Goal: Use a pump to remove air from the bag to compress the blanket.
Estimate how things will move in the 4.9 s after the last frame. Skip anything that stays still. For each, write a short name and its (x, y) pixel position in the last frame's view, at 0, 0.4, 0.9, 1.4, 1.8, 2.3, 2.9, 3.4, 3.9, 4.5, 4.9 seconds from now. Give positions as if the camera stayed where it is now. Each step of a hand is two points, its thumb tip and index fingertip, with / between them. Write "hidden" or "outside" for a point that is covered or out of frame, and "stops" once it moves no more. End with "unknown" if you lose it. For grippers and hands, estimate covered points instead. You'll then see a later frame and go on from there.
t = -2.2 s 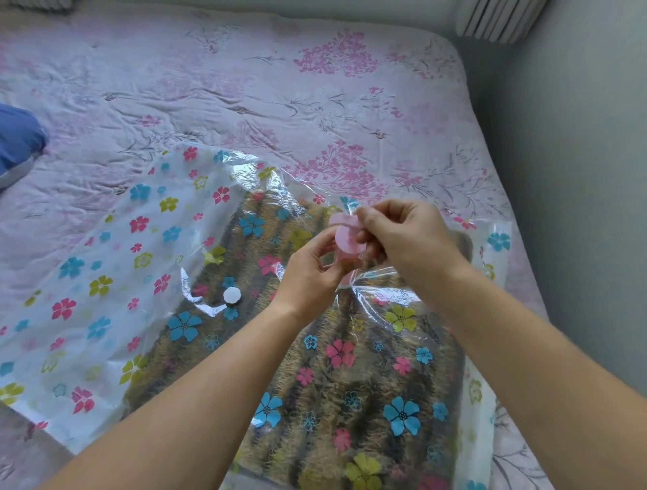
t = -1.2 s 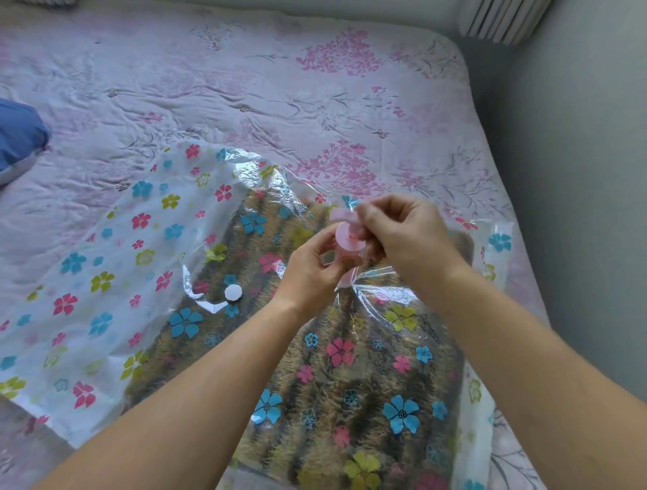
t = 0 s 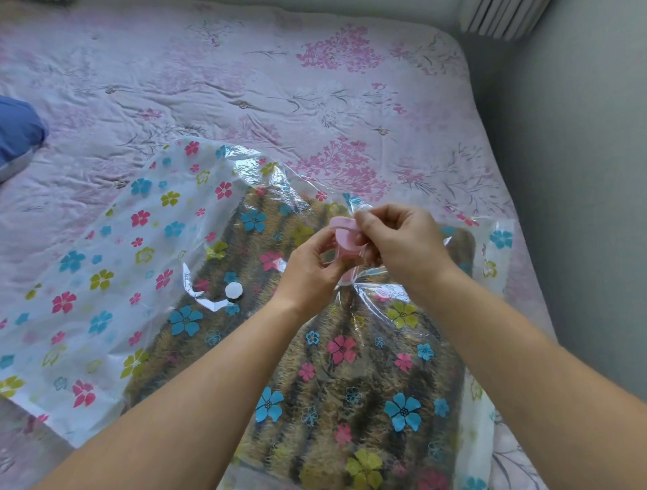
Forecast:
pink hand pump: (349, 240) (354, 234) (356, 232) (356, 230) (354, 232) (361, 225) (361, 226) (363, 228) (362, 230) stops
left hand: (358, 254)/(358, 232) (361, 255)/(358, 223) (360, 254)/(360, 223) (363, 250)/(360, 219) (359, 247)/(361, 225) (361, 248)/(360, 219) (362, 249)/(362, 218) (363, 251)/(364, 221) stops
right hand: (360, 213)/(358, 229) (398, 129)/(390, 154) (408, 102)/(401, 129) (379, 155)/(377, 179) (366, 206)/(365, 221) (382, 169)/(379, 187) (382, 176)/(380, 191) (429, 96)/(419, 121) (429, 104)/(419, 126) (430, 105)/(421, 126) (374, 193)/(371, 210)

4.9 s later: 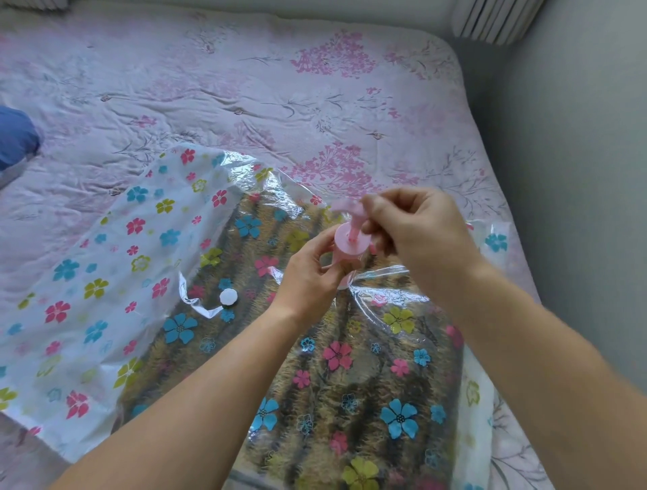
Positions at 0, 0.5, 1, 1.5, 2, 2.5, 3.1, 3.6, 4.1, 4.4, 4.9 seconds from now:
right hand: (365, 200)/(362, 217) (358, 222)/(353, 235) (354, 220)/(350, 231) (363, 206)/(359, 217) (395, 144)/(386, 162) (405, 123)/(389, 145) (399, 112)/(386, 139) (380, 164)/(377, 186) (358, 224)/(357, 233) (398, 139)/(400, 155) (378, 180)/(377, 193)

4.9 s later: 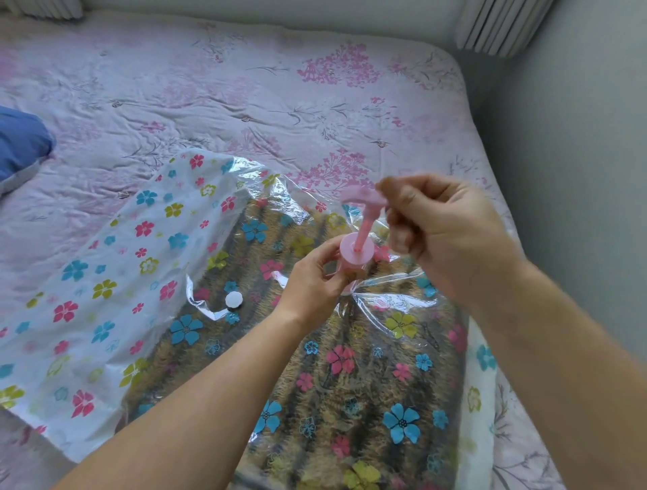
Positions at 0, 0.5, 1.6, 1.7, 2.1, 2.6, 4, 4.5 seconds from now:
right hand: (385, 185)/(384, 198) (362, 230)/(362, 241) (370, 225)/(367, 236) (369, 225)/(369, 236) (384, 198)/(383, 212) (433, 136)/(428, 155) (366, 230)/(364, 243) (375, 202)/(374, 219)

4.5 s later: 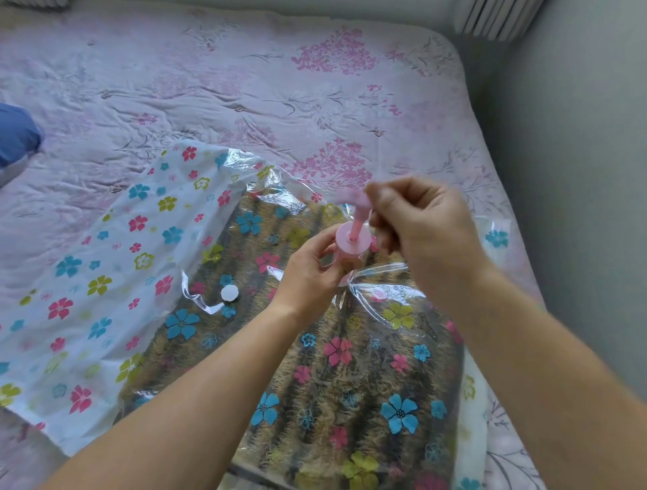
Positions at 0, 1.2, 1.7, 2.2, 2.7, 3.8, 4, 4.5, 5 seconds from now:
right hand: (370, 190)/(369, 207) (366, 203)/(363, 217) (393, 150)/(388, 169) (409, 120)/(404, 141) (381, 162)/(378, 182) (366, 184)/(366, 203) (394, 148)/(391, 168) (402, 124)/(398, 146) (381, 163)/(379, 183)

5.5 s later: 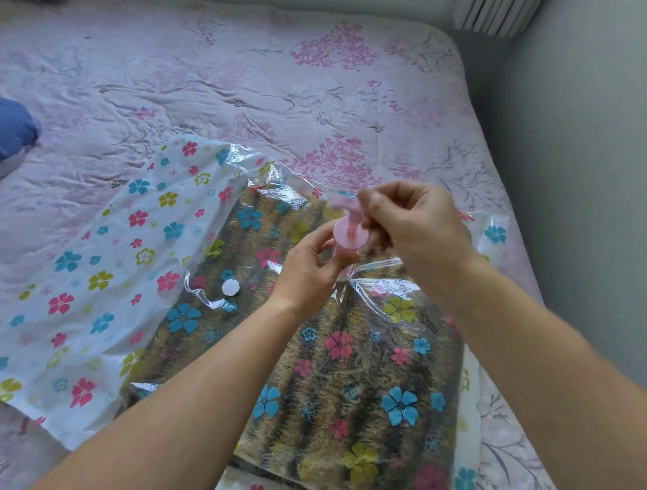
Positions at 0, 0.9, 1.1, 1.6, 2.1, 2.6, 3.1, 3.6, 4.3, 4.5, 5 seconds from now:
right hand: (361, 196)/(360, 210) (370, 182)/(368, 197) (361, 211)/(359, 222) (359, 221)/(357, 231) (365, 199)/(363, 212) (390, 157)/(386, 178) (412, 129)/(401, 154) (401, 132)/(394, 157) (384, 158)/(378, 179) (353, 219)/(351, 234) (354, 220)/(352, 234)

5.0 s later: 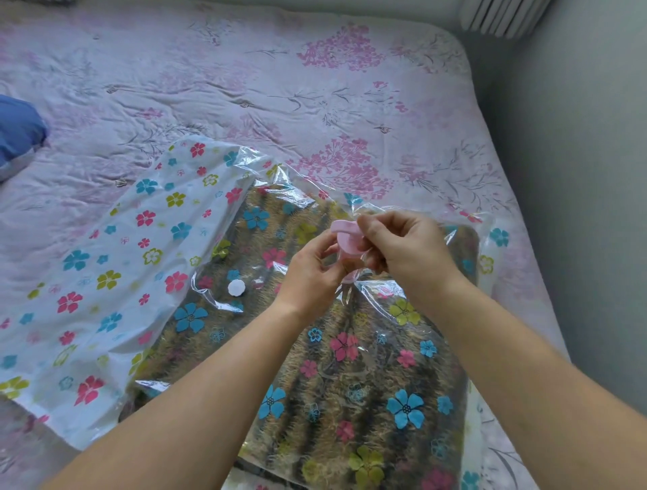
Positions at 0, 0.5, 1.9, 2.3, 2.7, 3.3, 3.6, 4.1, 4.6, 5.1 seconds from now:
right hand: (363, 220)/(361, 234) (370, 207)/(367, 222) (399, 148)/(398, 168) (368, 216)/(366, 229) (373, 198)/(370, 213) (368, 217)/(365, 228) (412, 123)/(407, 149) (390, 163)/(387, 182) (372, 196)/(372, 211) (367, 216)/(365, 230)

